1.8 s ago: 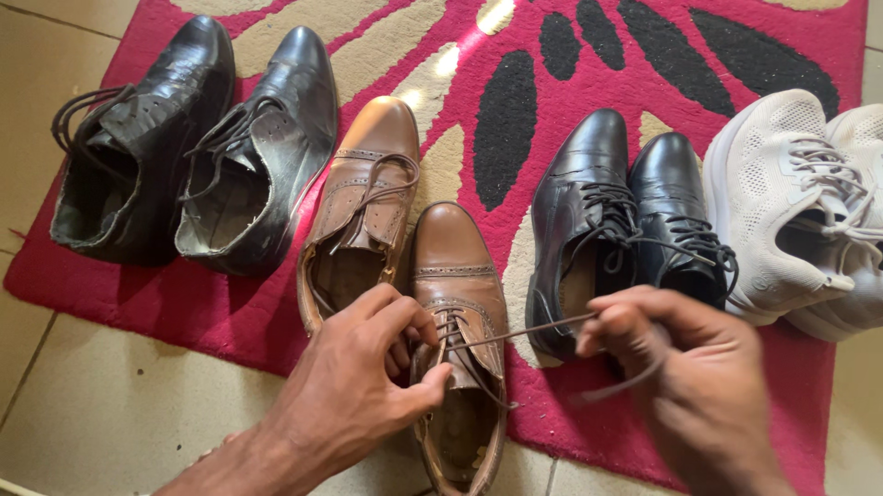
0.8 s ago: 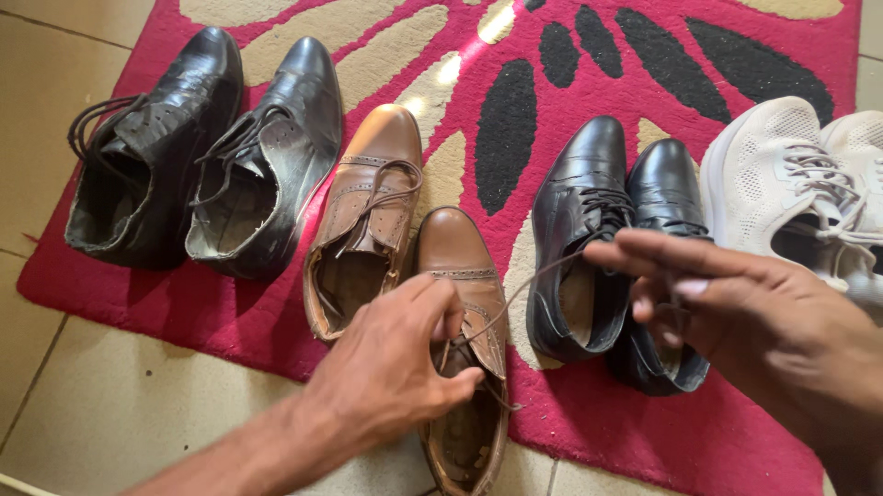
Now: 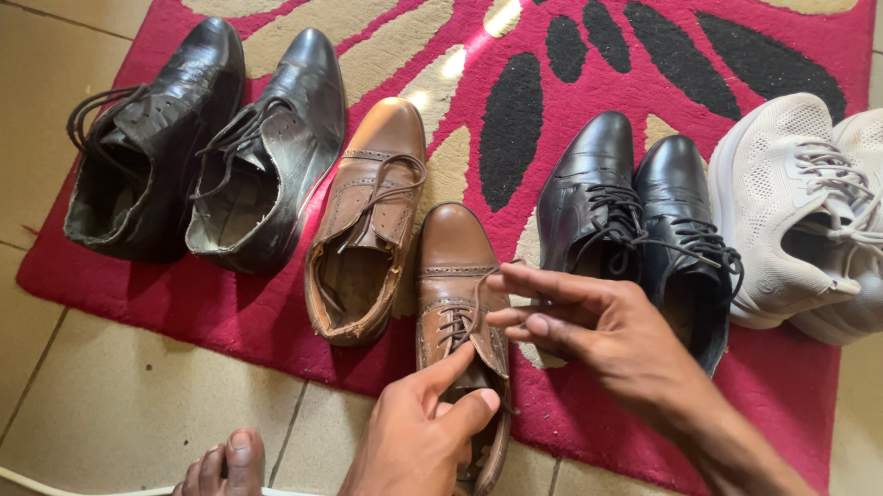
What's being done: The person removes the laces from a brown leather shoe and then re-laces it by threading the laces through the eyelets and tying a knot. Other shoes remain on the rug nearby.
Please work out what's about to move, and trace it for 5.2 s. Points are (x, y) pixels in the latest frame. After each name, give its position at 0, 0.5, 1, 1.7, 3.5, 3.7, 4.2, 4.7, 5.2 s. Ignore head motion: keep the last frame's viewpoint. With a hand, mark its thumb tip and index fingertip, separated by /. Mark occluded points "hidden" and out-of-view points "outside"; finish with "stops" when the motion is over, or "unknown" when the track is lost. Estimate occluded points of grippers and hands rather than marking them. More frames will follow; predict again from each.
brown shoelace: (469, 321) (462, 324) (460, 325) (459, 312) (447, 350) (452, 355) (453, 364) (465, 363) (474, 354)
left hand: (488, 400)/(469, 350) (463, 370)/(462, 341) (468, 372)/(461, 337) (469, 357)/(451, 338) outside/(447, 491) (434, 423)/(420, 395) (442, 415)/(440, 392) (458, 429)/(460, 408) (458, 406)/(453, 399)
right hand: (528, 324)/(501, 274) (490, 331)/(494, 309) (488, 328)/(513, 309) (494, 337)/(495, 316) (487, 398)/(498, 363) (496, 421)/(515, 397) (444, 473)/(441, 469) (508, 376)/(511, 350) (496, 372)/(504, 341)

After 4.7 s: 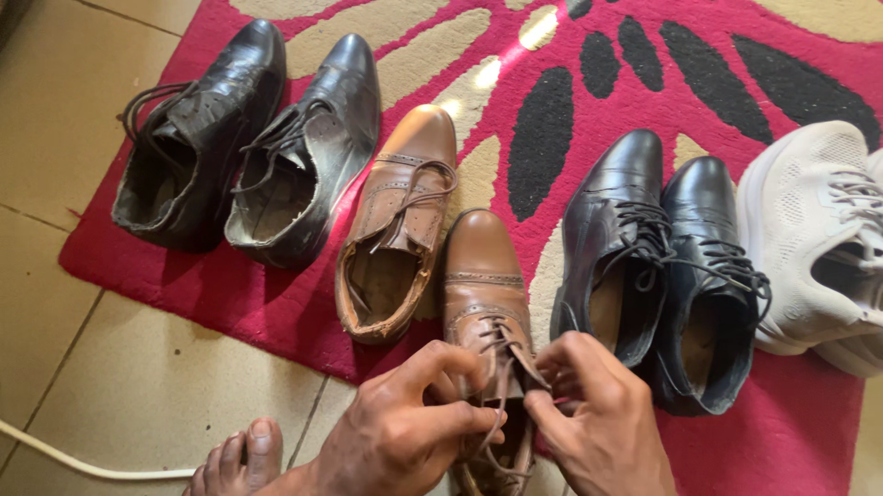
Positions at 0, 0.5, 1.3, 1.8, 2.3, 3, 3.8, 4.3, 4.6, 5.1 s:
brown leather shoe: (490, 347) (504, 342) (495, 351) (495, 349) (494, 350) (494, 349) (493, 354) (503, 357) (512, 355) (478, 352)
brown shoelace: (499, 369) (509, 361) (497, 368) (500, 374) (500, 373) (505, 371) (504, 358) (509, 363) (516, 367) (481, 338)
left hand: (487, 435)/(490, 413) (488, 412)/(485, 404) (467, 386)/(475, 359) (470, 381)/(461, 366) (469, 380)/(460, 365) (451, 389)/(466, 336) (474, 357)/(457, 343) (489, 370)/(492, 348) (491, 352)/(482, 343) (459, 336)/(451, 338)
right hand: (533, 386)/(537, 361) (523, 382)/(533, 352) (504, 431)/(496, 417) (510, 438)/(502, 419) (513, 437)/(499, 417) (524, 426)/(532, 409) (527, 386)/(533, 360) (522, 399)/(526, 375) (528, 395)/(536, 379) (513, 396)/(523, 378)

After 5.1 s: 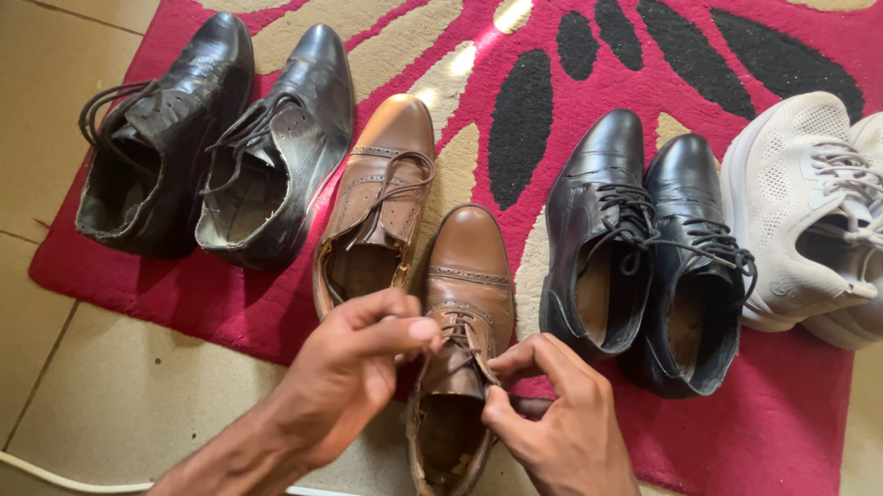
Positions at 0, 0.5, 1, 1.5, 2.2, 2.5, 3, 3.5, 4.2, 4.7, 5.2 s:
brown leather shoe: (461, 347) (448, 355) (452, 352) (445, 358) (449, 352) (450, 354) (450, 354) (447, 359) (455, 365) (456, 367) (465, 367)
brown shoelace: (457, 335) (438, 347) (440, 332) (441, 352) (446, 362) (447, 366) (446, 366) (439, 391) (465, 365) (469, 365) (478, 358)
left hand: (435, 333)/(429, 336) (408, 317)/(395, 354) (377, 261)/(395, 295) (437, 316)/(460, 343) (447, 384)/(425, 372) (450, 399)/(424, 384) (450, 399)/(424, 384) (435, 356)/(427, 347) (456, 417)/(446, 339) (441, 409)/(430, 351) (444, 406)/(438, 343)
right hand: (497, 390)/(507, 371) (487, 395)/(499, 378) (484, 399)/(493, 385) (476, 412)/(462, 366) (491, 386)/(505, 373) (502, 386)/(510, 376) (502, 385)/(510, 377) (476, 400)/(488, 382) (475, 316)/(486, 359) (484, 371)/(485, 366) (492, 369)/(481, 357)

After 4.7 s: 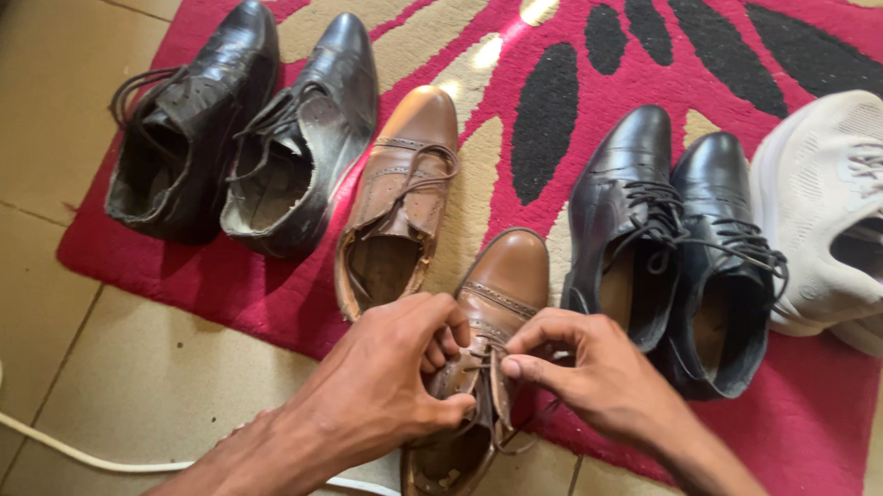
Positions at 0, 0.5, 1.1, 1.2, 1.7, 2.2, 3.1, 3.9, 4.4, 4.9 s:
brown leather shoe: (481, 361) (491, 361) (485, 361) (486, 362) (497, 377) (483, 382) (506, 363) (505, 372) (490, 375) (507, 373)
brown shoelace: (491, 358) (500, 352) (499, 349) (505, 344) (519, 374) (523, 349) (514, 334) (518, 344) (513, 299) (522, 357)
left hand: (466, 402)/(455, 343) (469, 400)/(464, 336) (462, 388)/(461, 345) (455, 386)/(462, 350) (526, 339)/(519, 339) (507, 375)/(503, 347) (505, 427)/(478, 373) (486, 423)/(476, 396) (483, 417)/(474, 394) (504, 420)/(484, 385)
right hand: (507, 365)/(507, 360) (515, 364)/(503, 350) (547, 325)/(531, 339) (565, 310)/(544, 322) (554, 360)/(550, 336) (572, 321)/(552, 330) (529, 336)/(518, 339) (541, 357)/(580, 306) (512, 396)/(503, 376) (546, 372)/(541, 366)

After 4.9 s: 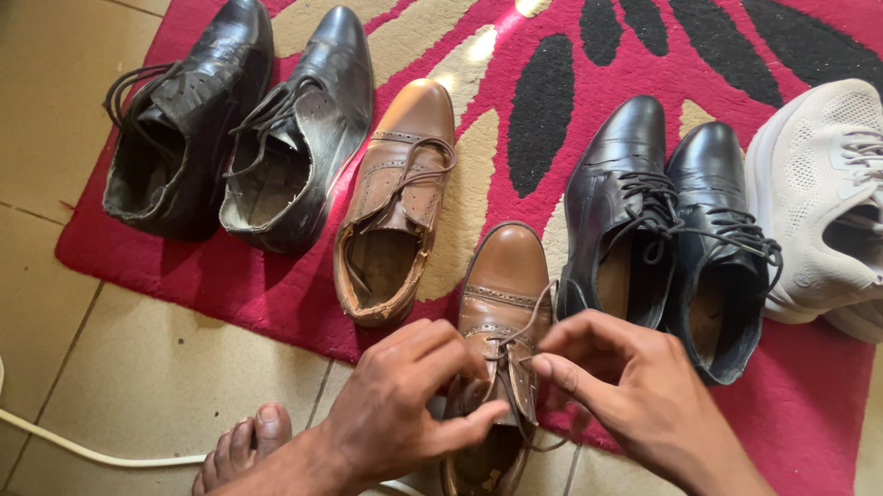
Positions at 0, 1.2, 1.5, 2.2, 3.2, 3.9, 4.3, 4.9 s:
brown leather shoe: (498, 360) (492, 367) (492, 359) (484, 372) (491, 345) (498, 340) (509, 346) (516, 347)
brown shoelace: (513, 344) (418, 361) (509, 398) (495, 365) (453, 298) (501, 363) (512, 390) (593, 308)
left hand: (496, 406)/(475, 371) (483, 349)/(487, 355) (450, 495)/(485, 491) (501, 332)/(474, 364) (387, 254)/(385, 217) (485, 423)/(470, 411) outside (517, 378)/(481, 358)
right hand: (536, 358)/(532, 353) (514, 370)/(520, 359) (516, 403)/(528, 365) (517, 410)/(523, 369) (524, 376)/(533, 332) (509, 382)/(511, 358) (496, 444)/(498, 408) outside

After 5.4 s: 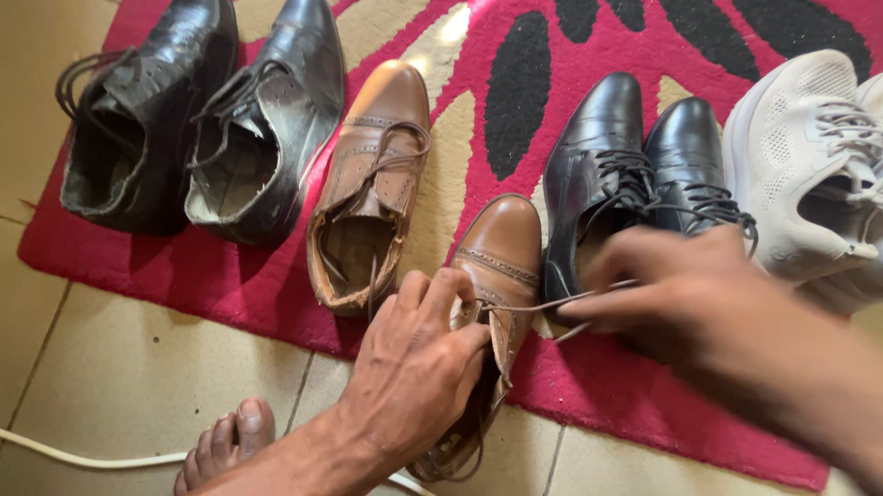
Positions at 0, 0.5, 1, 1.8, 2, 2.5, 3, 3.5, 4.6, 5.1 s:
brown leather shoe: (490, 335) (486, 336) (489, 337) (477, 340) (471, 336) stops
brown shoelace: (538, 306) (500, 308) (498, 312) (520, 317) (481, 388) (458, 402) (488, 401) (412, 393) (436, 426) (488, 399)
left hand: (478, 354)/(484, 336) (483, 350)/(484, 326) (484, 343)/(483, 318) (475, 400)/(458, 385) (437, 487)/(430, 461) (280, 393)/(267, 382) (259, 412)/(247, 413) (332, 412)/(332, 385) (384, 490)/(375, 469) (395, 416)/(388, 403)
right hand: (608, 337)/(558, 318) (532, 338)/(509, 316) (520, 343)/(518, 326) (493, 377)/(514, 366) (491, 370)/(519, 368) (501, 370)/(523, 369) (501, 370)/(516, 349) (496, 372)/(509, 350) (476, 392)/(466, 356) (511, 410)/(502, 386)

